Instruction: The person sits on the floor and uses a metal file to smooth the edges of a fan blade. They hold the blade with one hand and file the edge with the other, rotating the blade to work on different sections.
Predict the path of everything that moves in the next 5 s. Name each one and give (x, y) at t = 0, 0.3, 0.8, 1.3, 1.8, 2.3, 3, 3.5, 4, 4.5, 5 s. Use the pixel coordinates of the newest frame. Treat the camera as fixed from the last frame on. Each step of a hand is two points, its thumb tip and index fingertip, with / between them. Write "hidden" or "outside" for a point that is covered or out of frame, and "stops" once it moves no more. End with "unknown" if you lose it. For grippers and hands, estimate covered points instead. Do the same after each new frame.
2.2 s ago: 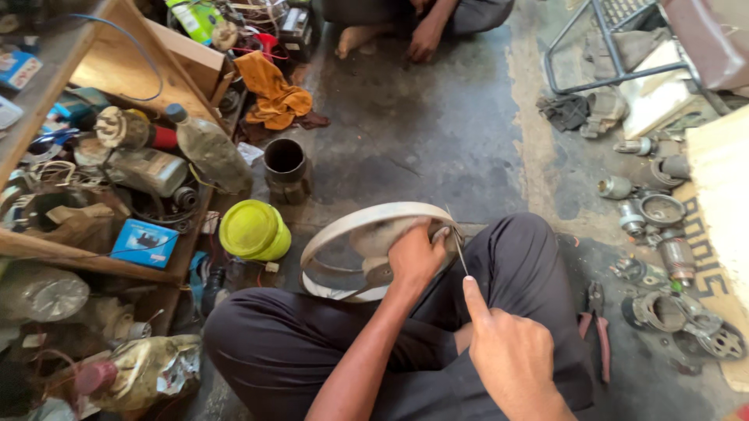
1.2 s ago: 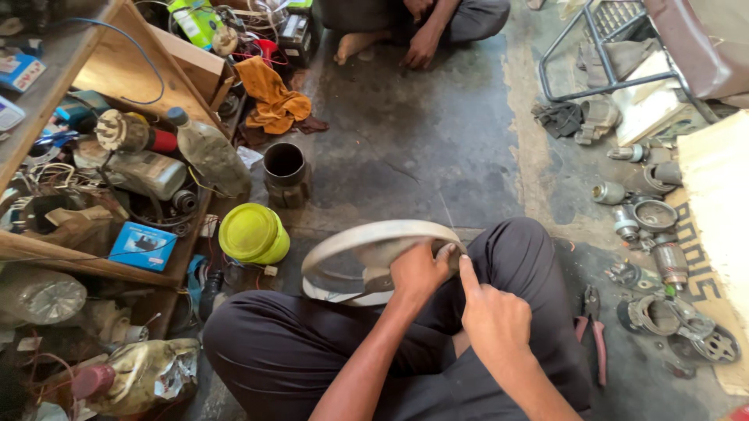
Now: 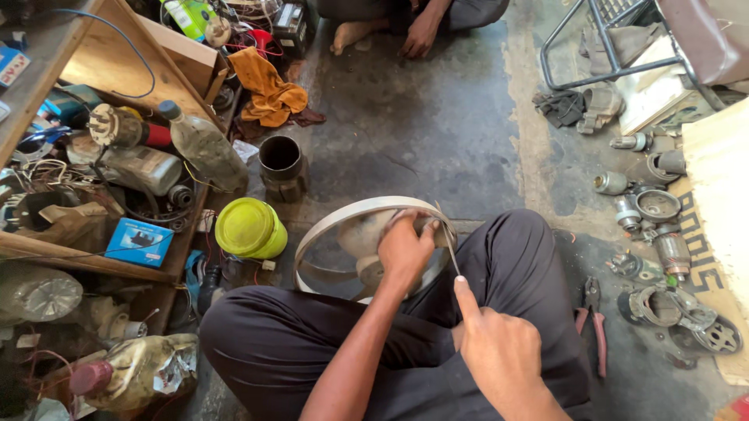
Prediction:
flat metal file: (453, 256) (455, 255) (450, 231) (443, 225) (444, 229) (445, 228) (455, 251) (452, 256) (458, 254) (458, 260) (461, 262)
right hand: (470, 325)/(460, 280) (479, 313)/(465, 268) (473, 286)/(457, 251) (467, 274)/(453, 241) (467, 272)/(451, 239) (468, 273)/(453, 240) (478, 303)/(463, 265) (476, 315)/(460, 271) (481, 312)/(466, 270) (482, 319)/(466, 275) (485, 320)/(472, 280)

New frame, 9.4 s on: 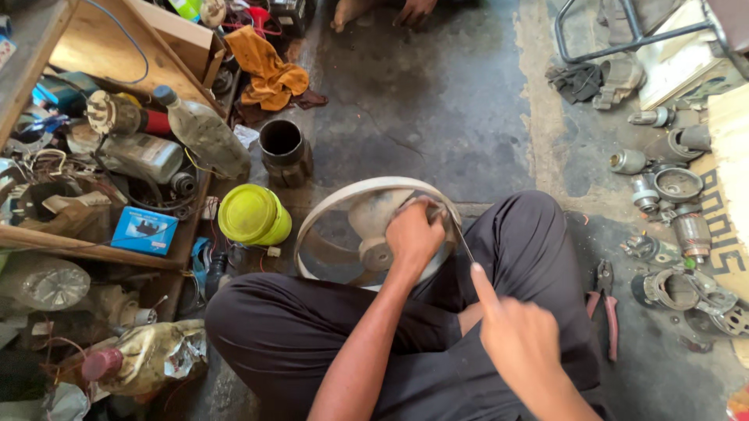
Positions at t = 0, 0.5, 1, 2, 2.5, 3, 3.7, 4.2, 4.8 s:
flat metal file: (467, 249) (461, 243) (463, 249) (461, 252) (460, 254) (462, 253) (456, 241) (461, 231) (460, 229)
left hand: (443, 211)/(432, 205) (441, 215)/(431, 210) (442, 215)/(432, 210) (435, 212)/(427, 206) (438, 214)/(427, 211) (440, 215)/(430, 210) (436, 216)/(428, 214) (446, 219)/(436, 217) (449, 219)/(440, 218)
right hand: (494, 312)/(476, 266) (486, 306)/(472, 262) (489, 315)/(473, 268) (486, 319)/(471, 271) (486, 320)/(469, 273) (488, 318)/(471, 270) (475, 299)/(464, 255) (478, 277)/(468, 244) (480, 275)/(468, 240)

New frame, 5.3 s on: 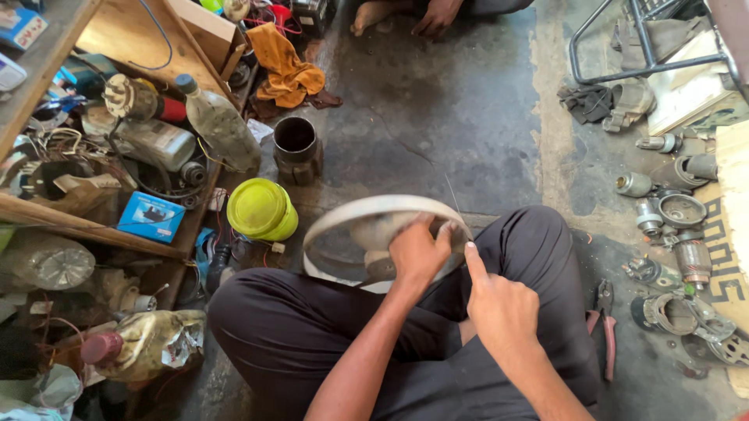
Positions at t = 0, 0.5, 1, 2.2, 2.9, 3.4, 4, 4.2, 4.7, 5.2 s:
white ringed fan blade: (385, 244) (388, 242) (389, 248) (382, 244) (390, 245) (394, 241) (403, 247) (396, 237) (394, 236) (394, 242)
flat metal file: (463, 228) (468, 230) (470, 236) (464, 239) (441, 223) (448, 221) (465, 204) (457, 219) (464, 235) (466, 238)
left hand: (452, 225)/(441, 219) (461, 230)/(453, 225) (455, 231)/(444, 223) (445, 219)/(438, 216) (411, 213)/(408, 217) (431, 207)/(426, 200) (446, 226)/(447, 219) (433, 208)/(431, 201) (434, 209)/(433, 201) (436, 217)/(424, 207)
right hand: (484, 285)/(472, 246) (487, 280)/(476, 245) (487, 288)/(476, 253) (480, 297)/(473, 255) (466, 265)/(446, 278) (464, 264)/(451, 275) (474, 229)/(463, 239) (475, 254)/(463, 264) (477, 269)/(464, 278) (481, 275)/(469, 286)

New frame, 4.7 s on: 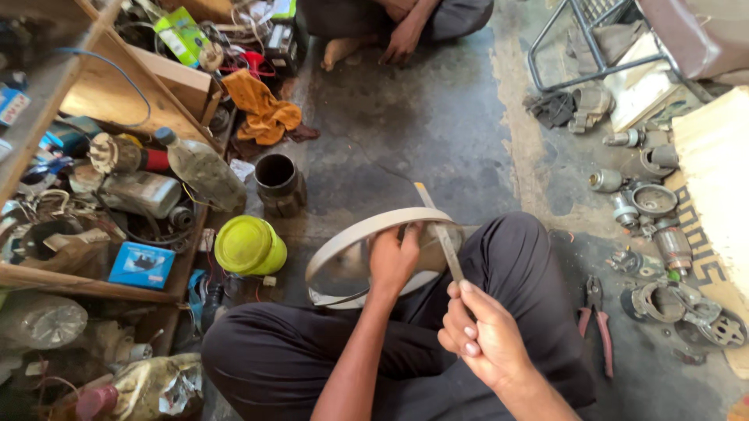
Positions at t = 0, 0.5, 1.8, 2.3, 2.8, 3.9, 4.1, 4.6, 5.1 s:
flat metal file: (448, 248) (450, 250) (444, 219) (460, 236) (478, 262) (460, 239) (473, 266) stops
left hand: (418, 226)/(416, 218) (422, 233)/(409, 225) (438, 232)/(432, 227) (453, 233)/(445, 227) (454, 231)/(449, 226) (447, 230)/(441, 226) (439, 221)/(432, 217) (440, 225)/(435, 222) (443, 225)/(437, 221)
right hand: (464, 280)/(453, 290) (470, 286)/(458, 298) (475, 255)/(468, 253) (469, 256)/(475, 250) (515, 320)/(494, 277) (486, 283)/(469, 252) (508, 326)/(488, 284) (512, 334)/(489, 289) (510, 324)/(488, 283)

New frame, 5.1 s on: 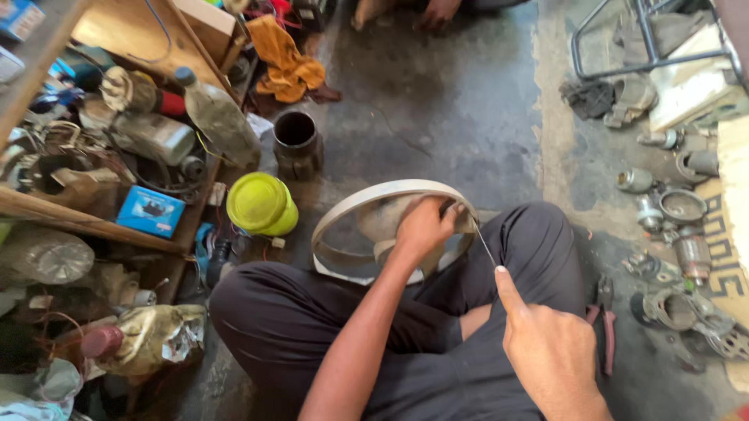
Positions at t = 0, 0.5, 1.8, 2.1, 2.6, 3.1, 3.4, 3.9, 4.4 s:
flat metal file: (489, 254) (485, 247) (472, 227) (484, 258) (485, 252) (487, 254) (476, 233) (478, 233) (475, 228)
left hand: (460, 206)/(454, 202) (459, 208)/(453, 203) (455, 216)/(450, 211) (453, 212)/(449, 208) (458, 213)/(450, 209) (456, 212)/(451, 209) (461, 220)/(454, 214) stops
right hand: (517, 313)/(500, 270) (511, 307)/(494, 263) (491, 271)/(480, 238) (512, 320)/(495, 275) (508, 307)/(497, 269) (511, 308)/(498, 268) (499, 284)/(488, 249) (501, 279)/(491, 248) (494, 269)/(483, 238)

